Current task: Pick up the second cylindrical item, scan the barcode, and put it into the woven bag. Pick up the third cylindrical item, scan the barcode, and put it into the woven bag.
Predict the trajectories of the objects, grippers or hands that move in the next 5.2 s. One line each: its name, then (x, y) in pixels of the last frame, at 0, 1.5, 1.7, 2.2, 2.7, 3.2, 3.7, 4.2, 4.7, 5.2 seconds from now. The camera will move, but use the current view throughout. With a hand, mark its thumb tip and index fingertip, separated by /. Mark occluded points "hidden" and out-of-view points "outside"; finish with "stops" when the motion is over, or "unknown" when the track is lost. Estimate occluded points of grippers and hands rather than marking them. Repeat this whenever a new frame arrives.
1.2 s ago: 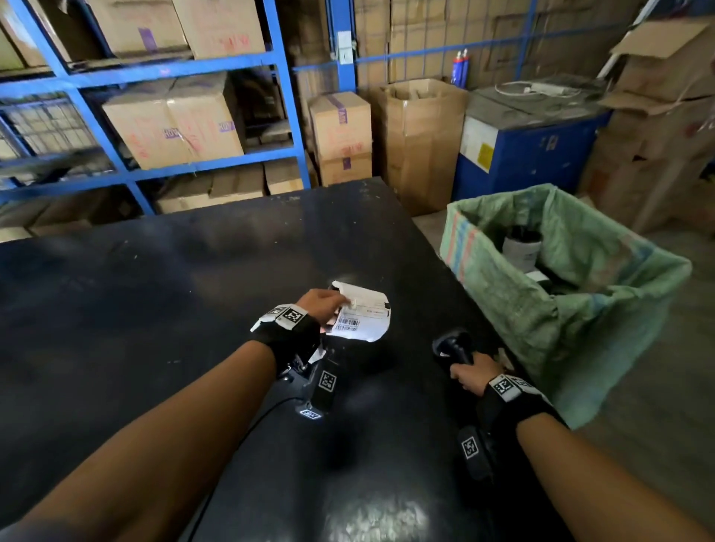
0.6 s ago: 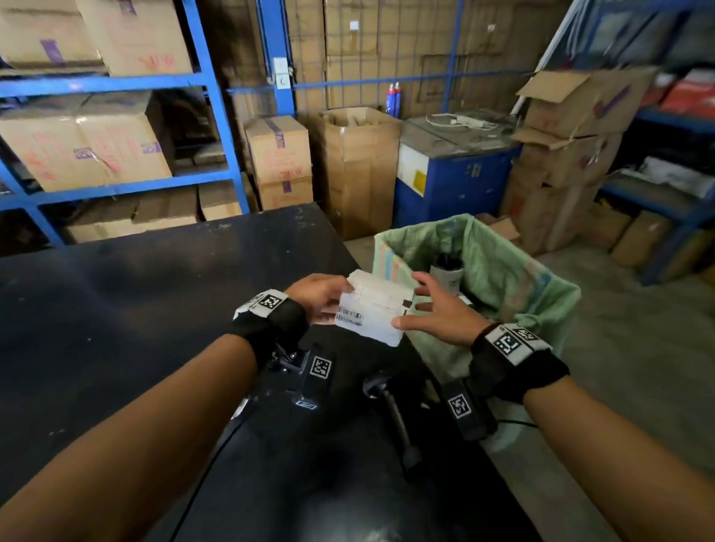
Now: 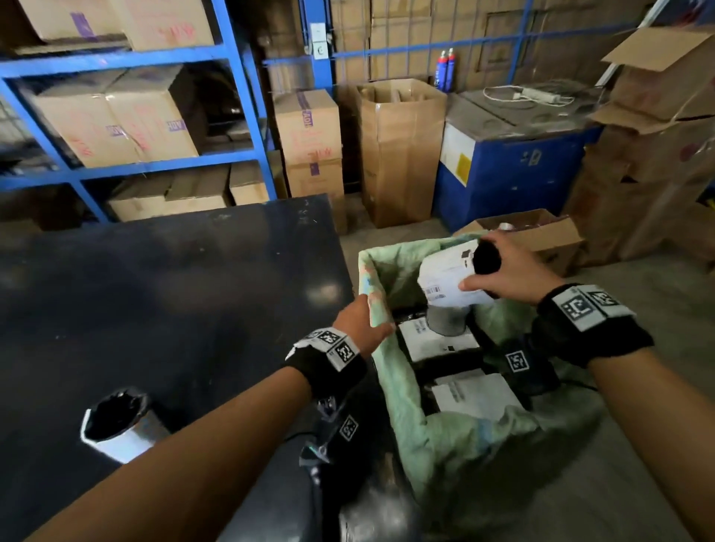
black cylinder with white label: (458, 273) hidden (412, 317) stops
black cylinder with white label: (123, 426) (123, 426) (123, 426) (132, 425) (156, 392) (129, 291) (113, 304) (109, 320) (111, 326) (68, 400)
black handheld barcode scanner: (325, 500) (325, 500) (325, 500) (324, 479) (272, 431) (69, 352) (47, 355) (2, 361) (36, 373) (244, 437)
left hand: (391, 328)/(371, 306) (217, 369)/(203, 357) (154, 403)/(145, 391) (125, 450)/(148, 408) (135, 398)/(149, 378) (107, 297)/(129, 286) (98, 311)/(115, 297) (95, 325)/(113, 306) (100, 332)/(118, 314) (51, 407)/(67, 382)
right hand: (458, 286)/(473, 243) (312, 336)/(316, 325) (300, 420)/(320, 419) (308, 491)/(340, 484) (254, 447)/(273, 438) (70, 365)/(79, 367) (44, 373)/(84, 367) (29, 368)/(41, 375) (60, 381)/(76, 382) (240, 454)/(253, 460)

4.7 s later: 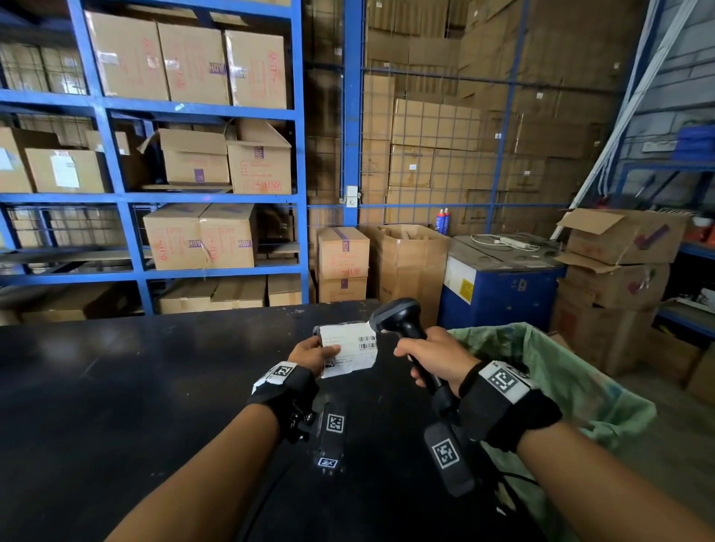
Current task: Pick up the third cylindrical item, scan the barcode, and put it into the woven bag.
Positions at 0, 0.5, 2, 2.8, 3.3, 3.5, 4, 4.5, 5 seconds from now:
black cylinder with white label: (347, 348) (308, 400) (532, 357) (517, 403) (532, 401) stops
black handheld barcode scanner: (411, 334) (428, 431) hidden hidden hidden (451, 519) (451, 519) (437, 504) (446, 420)
left hand: (338, 352)/(337, 345) (297, 404)/(295, 393) (498, 375)/(473, 361) (499, 398)/(474, 381) (494, 400)/(464, 381) (462, 413)/(430, 388) outside outside outside/(336, 513)
right hand: (396, 349)/(402, 350) (417, 451)/(425, 458) (534, 358)/(535, 334) (512, 404)/(524, 374) (525, 386)/(531, 365) (527, 354)/(531, 333) (453, 502)/(460, 477) (443, 534)/(454, 526) (444, 439)/(452, 440)

